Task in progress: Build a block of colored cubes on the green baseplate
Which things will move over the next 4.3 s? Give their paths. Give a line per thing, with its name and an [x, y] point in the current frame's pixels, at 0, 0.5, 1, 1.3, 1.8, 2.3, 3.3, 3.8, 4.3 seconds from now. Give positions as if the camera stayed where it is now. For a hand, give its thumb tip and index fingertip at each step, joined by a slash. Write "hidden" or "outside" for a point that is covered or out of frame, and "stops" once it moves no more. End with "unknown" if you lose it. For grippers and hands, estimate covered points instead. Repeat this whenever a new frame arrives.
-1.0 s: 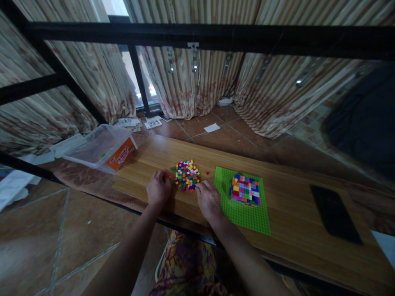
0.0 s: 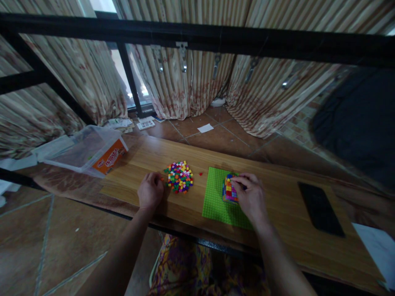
small yellow cube: hidden hidden hidden hidden hidden hidden [212, 209] [232, 193] [234, 181]
left hand: [159, 180]/[161, 179] [159, 180]/[161, 179] [159, 180]/[162, 178] [159, 180]/[162, 179] [159, 180]/[162, 179] [159, 180]/[162, 179] [212, 208]/[209, 217] [212, 209]/[206, 218] [205, 205]/[201, 214]
right hand: [233, 181]/[231, 181] [233, 178]/[232, 176] [236, 177]/[237, 175] [223, 182]/[218, 180] [195, 183]/[187, 183] [196, 186]/[192, 187] [212, 213]/[211, 211] [234, 196]/[230, 195] [236, 181]/[232, 181]

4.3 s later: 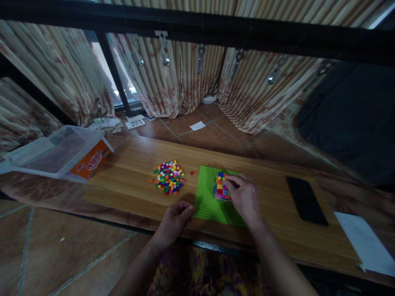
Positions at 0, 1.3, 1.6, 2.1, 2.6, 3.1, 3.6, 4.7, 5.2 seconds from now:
small red cube: [192, 173] [192, 173] [192, 173] [192, 173] [192, 173] [192, 173] [192, 173] [192, 173] [201, 186]
small red cube: hidden hidden hidden hidden [209, 206] [221, 197] [226, 178] hidden hidden
left hand: [195, 206]/[191, 216] [196, 206]/[192, 216] [196, 206]/[192, 216] [196, 205]/[192, 215] [209, 204]/[208, 212] [206, 202]/[207, 211] [157, 193]/[156, 199] [191, 179]/[193, 180] [189, 174]/[195, 175]
right hand: [226, 179]/[222, 180] [228, 178]/[225, 179] [227, 175]/[227, 173] [227, 175]/[225, 175] [213, 212]/[208, 205] [225, 199]/[222, 197] [227, 178]/[226, 179] [230, 184]/[221, 180] [230, 182]/[223, 179]

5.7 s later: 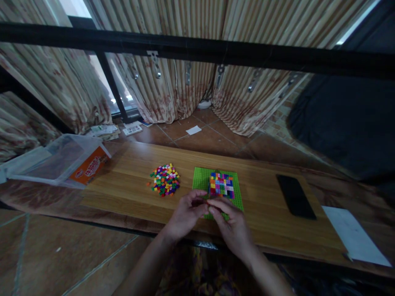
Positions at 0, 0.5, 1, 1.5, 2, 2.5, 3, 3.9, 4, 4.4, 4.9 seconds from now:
small red cube: [207, 204] [213, 203] [223, 178] [221, 179] hidden hidden hidden hidden hidden hidden hidden
small orange cube: hidden hidden hidden hidden hidden hidden hidden [210, 192] [222, 188] [229, 185] [239, 188]
left hand: [211, 208]/[208, 196] [214, 209]/[211, 195] [147, 187]/[145, 183] [136, 178]/[136, 175] [141, 177]/[143, 176] stops
right hand: [212, 209]/[206, 204] [216, 207]/[210, 205] [227, 180]/[223, 180] [223, 179]/[223, 178] [224, 182]/[219, 181] [222, 189]/[217, 184] [171, 196]/[172, 195] [216, 193]/[214, 190] [223, 191]/[223, 186] [229, 187]/[228, 183] [238, 187]/[242, 184]

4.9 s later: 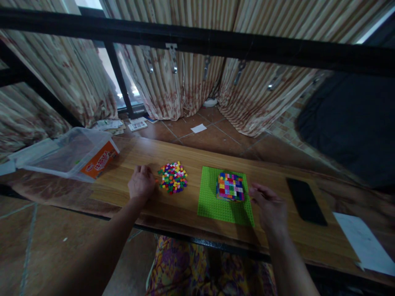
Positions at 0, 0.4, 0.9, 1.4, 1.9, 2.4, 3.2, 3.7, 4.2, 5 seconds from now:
small orange cube: [250, 189] [244, 181] hidden hidden hidden hidden hidden hidden hidden hidden
right hand: [249, 188]/[252, 185] [244, 182]/[243, 181] [244, 182]/[245, 177] [239, 180]/[243, 176] [239, 180]/[241, 176] [251, 179]/[251, 179] [186, 189]/[181, 184] [216, 191]/[210, 192] [242, 182]/[235, 177] [245, 180]/[245, 173]

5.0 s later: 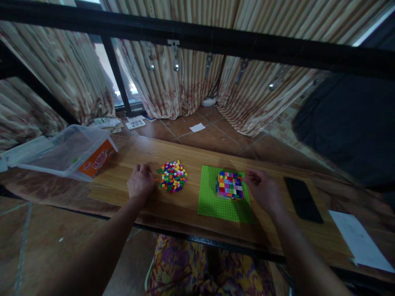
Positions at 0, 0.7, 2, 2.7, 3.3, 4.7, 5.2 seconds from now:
right hand: [245, 178]/[245, 172] [238, 176]/[237, 174] [182, 191]/[177, 189] [210, 202]/[204, 197] [240, 180]/[237, 179] [236, 177]/[240, 175] [252, 180]/[251, 179]

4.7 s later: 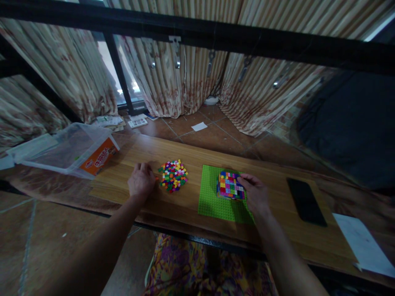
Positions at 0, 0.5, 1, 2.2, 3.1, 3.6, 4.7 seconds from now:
right hand: [238, 177]/[241, 176] [254, 181]/[252, 180] [184, 195]/[179, 194] [248, 186]/[244, 184] [244, 181]/[241, 182] [245, 185]/[239, 183] [245, 189]/[238, 183]

